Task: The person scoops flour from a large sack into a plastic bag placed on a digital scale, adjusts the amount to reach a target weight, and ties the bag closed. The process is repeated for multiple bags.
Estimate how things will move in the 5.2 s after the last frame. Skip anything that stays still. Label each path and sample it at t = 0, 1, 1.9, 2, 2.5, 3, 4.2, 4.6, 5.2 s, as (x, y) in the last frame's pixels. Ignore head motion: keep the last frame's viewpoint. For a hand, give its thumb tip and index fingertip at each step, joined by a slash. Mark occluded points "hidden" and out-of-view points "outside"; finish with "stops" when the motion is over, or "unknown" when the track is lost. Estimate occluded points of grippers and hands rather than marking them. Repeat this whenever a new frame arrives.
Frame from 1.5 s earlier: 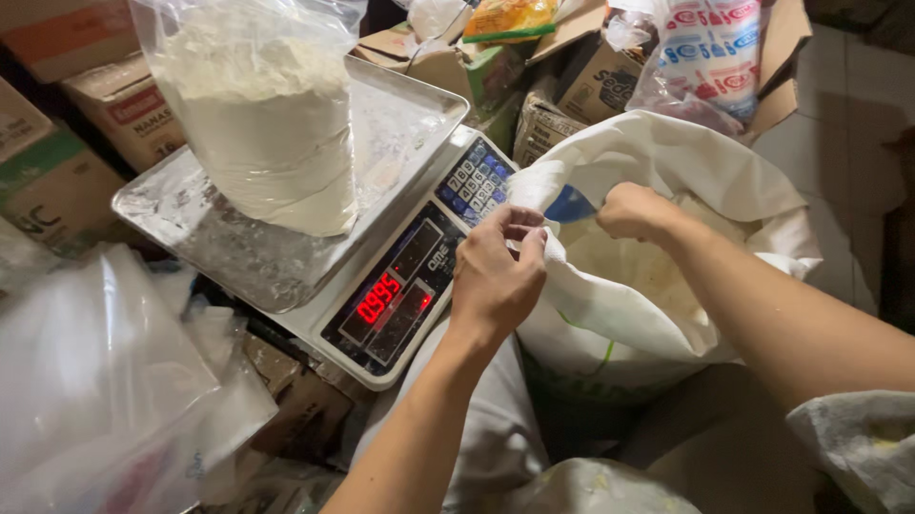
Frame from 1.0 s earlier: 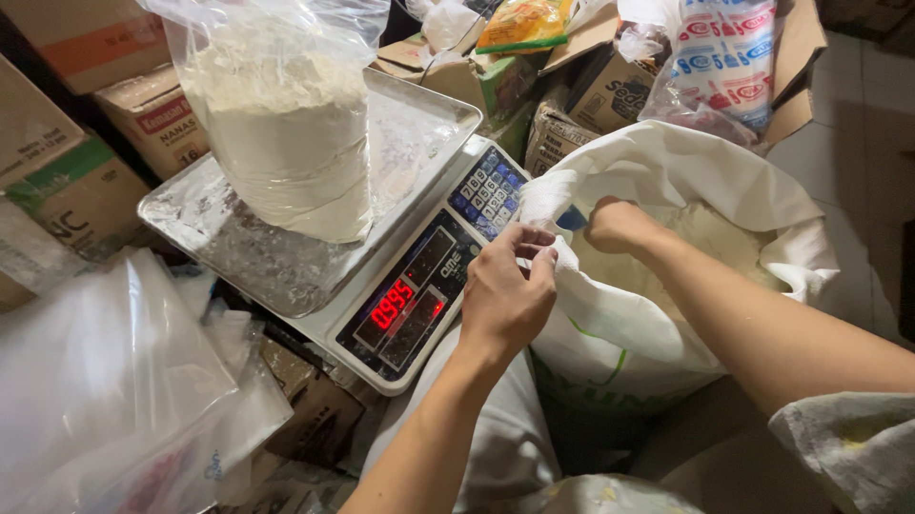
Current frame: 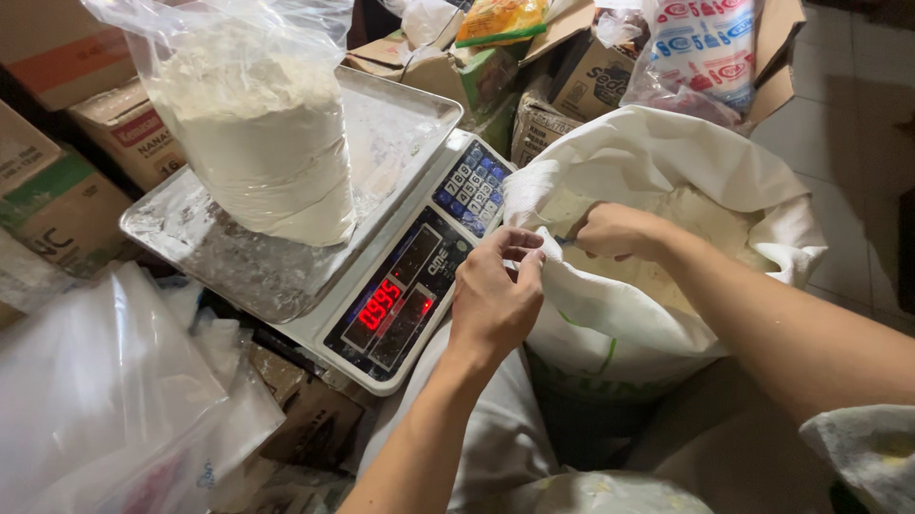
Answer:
blue plastic scoop: (566, 241) (678, 216) (680, 166) (670, 128) outside outside (497, 69) (699, 159) (737, 204)
left hand: (535, 251)/(536, 241) (559, 235)/(561, 223) (536, 198)/(537, 191) (509, 173)/(513, 164) (364, 120)/(329, 91) (337, 132)/(308, 103) (528, 206)/(521, 186) (645, 240)/(639, 213) (697, 295)/(744, 202)
right hand: (589, 243)/(591, 256) (734, 226)/(724, 222) (746, 172)/(730, 177) (750, 133)/(734, 138) outside outside (572, 96)/(551, 103) (751, 201)/(750, 175) (778, 254)/(776, 233)

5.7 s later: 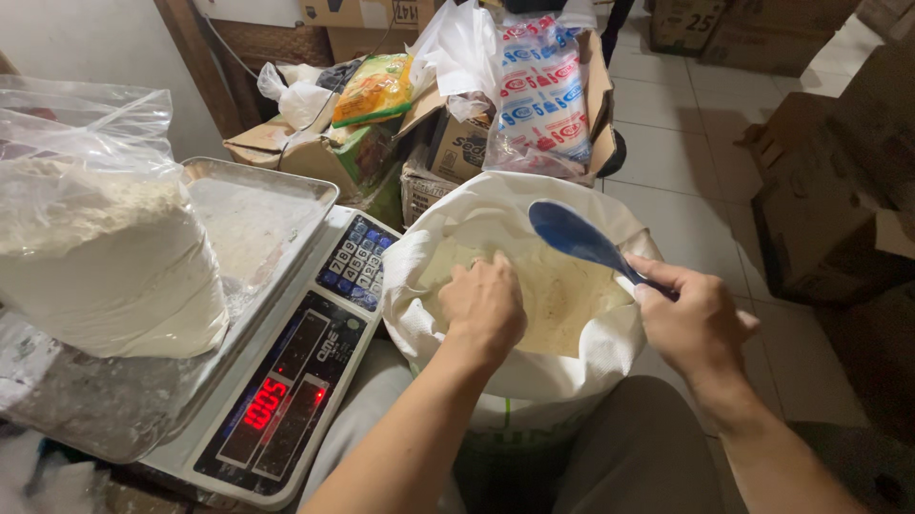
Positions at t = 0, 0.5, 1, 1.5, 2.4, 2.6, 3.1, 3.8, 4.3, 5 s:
blue plastic scoop: (593, 247) (575, 252) (592, 252) (593, 262) (414, 287) (281, 347) outside outside outside outside
left hand: (504, 289)/(500, 267) (543, 316)/(582, 231) (518, 268)/(503, 281) (522, 302)/(524, 234) (353, 358)/(369, 304) (238, 412)/(249, 375) outside outside outside outside
right hand: (644, 288)/(630, 268) (637, 288)/(627, 264) (651, 295)/(653, 266) (645, 307)/(654, 262) (505, 302)/(495, 294) (410, 340)/(407, 340) outside outside outside (133, 128)/(161, 79)

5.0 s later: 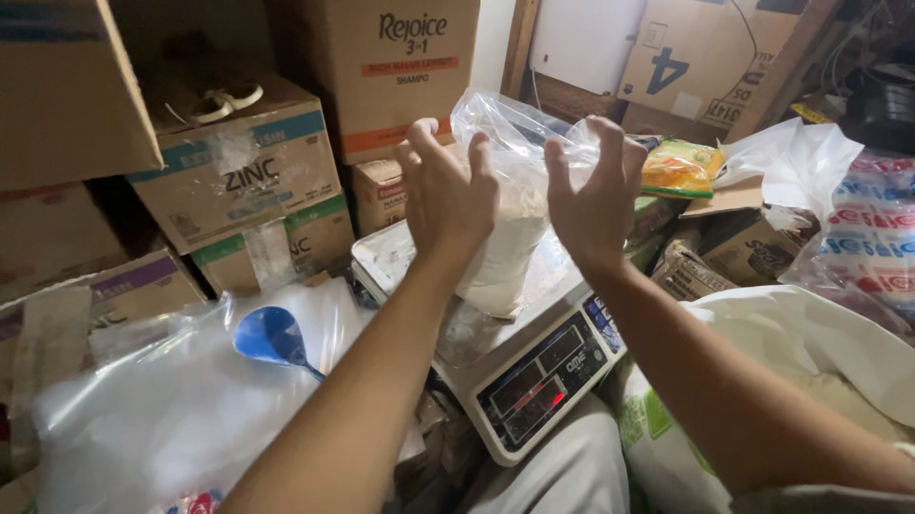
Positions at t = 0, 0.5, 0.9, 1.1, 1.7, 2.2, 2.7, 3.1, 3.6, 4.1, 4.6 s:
clear plastic bag of flour: (512, 214) (491, 229) (486, 221) (482, 211) (493, 212) (492, 235) (493, 232) (505, 247) (495, 254) (480, 265) (479, 273)
left hand: (482, 136)/(428, 124) (489, 135)/(495, 143) (453, 113)/(451, 118) (434, 97)/(431, 85) (473, 134)/(405, 103) (524, 151)/(496, 171) (538, 141)/(496, 96) (550, 176)/(513, 195) (521, 145)/(522, 175) (488, 102)/(486, 140) (555, 113)/(537, 145)
right hand: (555, 143)/(592, 119) (533, 160)/(573, 150) (567, 151)/(558, 143) (602, 102)/(576, 92) (588, 172)/(599, 141) (497, 195)/(511, 154) (513, 120)/(508, 122) (480, 63)/(483, 83) (561, 156)/(553, 121) (481, 219)/(490, 169) (475, 220)/(481, 195)

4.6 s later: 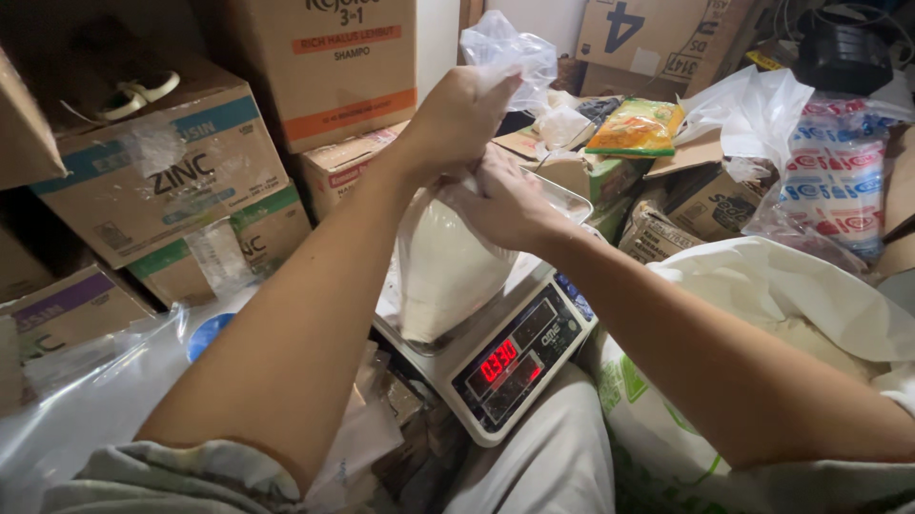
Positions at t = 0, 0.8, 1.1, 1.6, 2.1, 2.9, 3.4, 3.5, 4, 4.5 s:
clear plastic bag of flour: (452, 250) (470, 233) (475, 244) (476, 249) (461, 253) (469, 253) (466, 254) (468, 251) (554, 246) (634, 122)
left hand: (521, 72)/(504, 109) (485, 96)/(472, 67) (522, 179)/(498, 192) (508, 156)/(510, 192) (482, 169)/(483, 159) (510, 181)/(497, 185) (491, 189)/(486, 181) (495, 185)/(483, 192) (552, 101)/(560, 100) (524, 116)/(526, 114)
right hand: (444, 194)/(449, 167) (487, 93)/(471, 120) (468, 76)/(471, 92) (508, 62)/(523, 17) (511, 154)/(425, 126) (539, 171)/(540, 164) (529, 187)/(522, 192) (535, 188)/(522, 204) (565, 168)/(536, 172) (530, 143)/(516, 151)

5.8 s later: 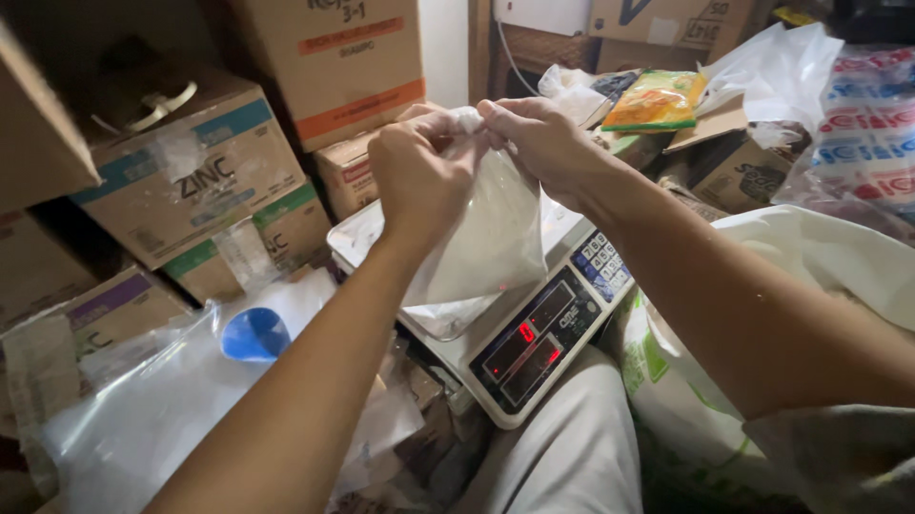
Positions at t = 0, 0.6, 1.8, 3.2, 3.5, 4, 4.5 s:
clear plastic bag of flour: (486, 228) (471, 225) (442, 236) (438, 229) (442, 229) (439, 223) (444, 229)
left hand: (481, 137)/(470, 131) (436, 147)/(444, 138) (412, 149)/(362, 142) (438, 163)/(425, 163) (429, 154)/(419, 159) (418, 127)/(415, 128) (431, 135)/(420, 133)
right hand: (482, 105)/(471, 131) (459, 146)/(449, 142) (429, 148)/(444, 129) (443, 168)/(444, 124) (444, 175)/(427, 145) (431, 144)/(435, 141) (454, 159)/(455, 166)

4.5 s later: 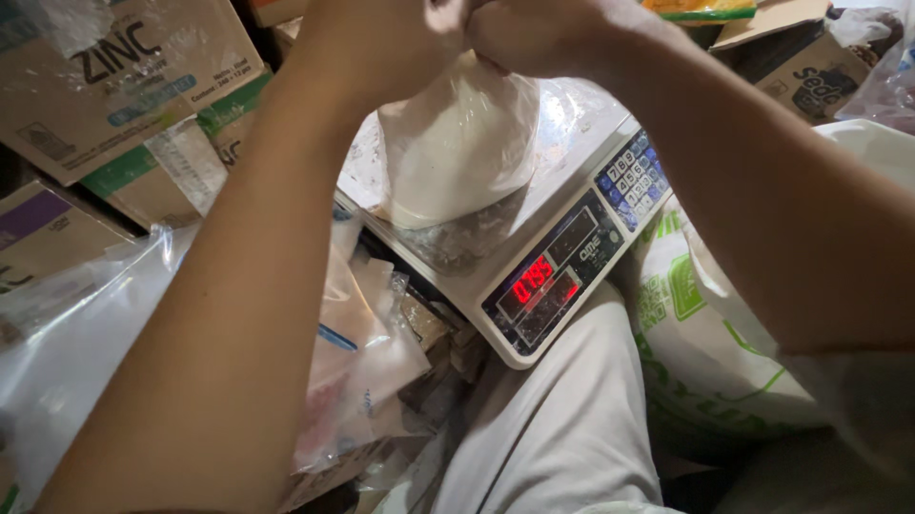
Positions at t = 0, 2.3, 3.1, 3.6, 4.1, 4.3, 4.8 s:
clear plastic bag of flour: (460, 140) (478, 161) (515, 145) (461, 120) (464, 129) (478, 133) (633, 161)
left hand: (453, 1)/(436, 0) (489, 18)/(494, 31) (507, 5)/(523, 62) (371, 94)/(382, 121) (395, 179)/(446, 166) (400, 170)/(450, 151) (510, 176)/(567, 142)
right hand: (478, 43)/(478, 56) (483, 72)/(498, 21) (486, 32)/(502, 2) (442, 63)/(506, 72) (491, 51)/(516, 55) (524, 72)/(552, 42) (786, 114)/(802, 96)

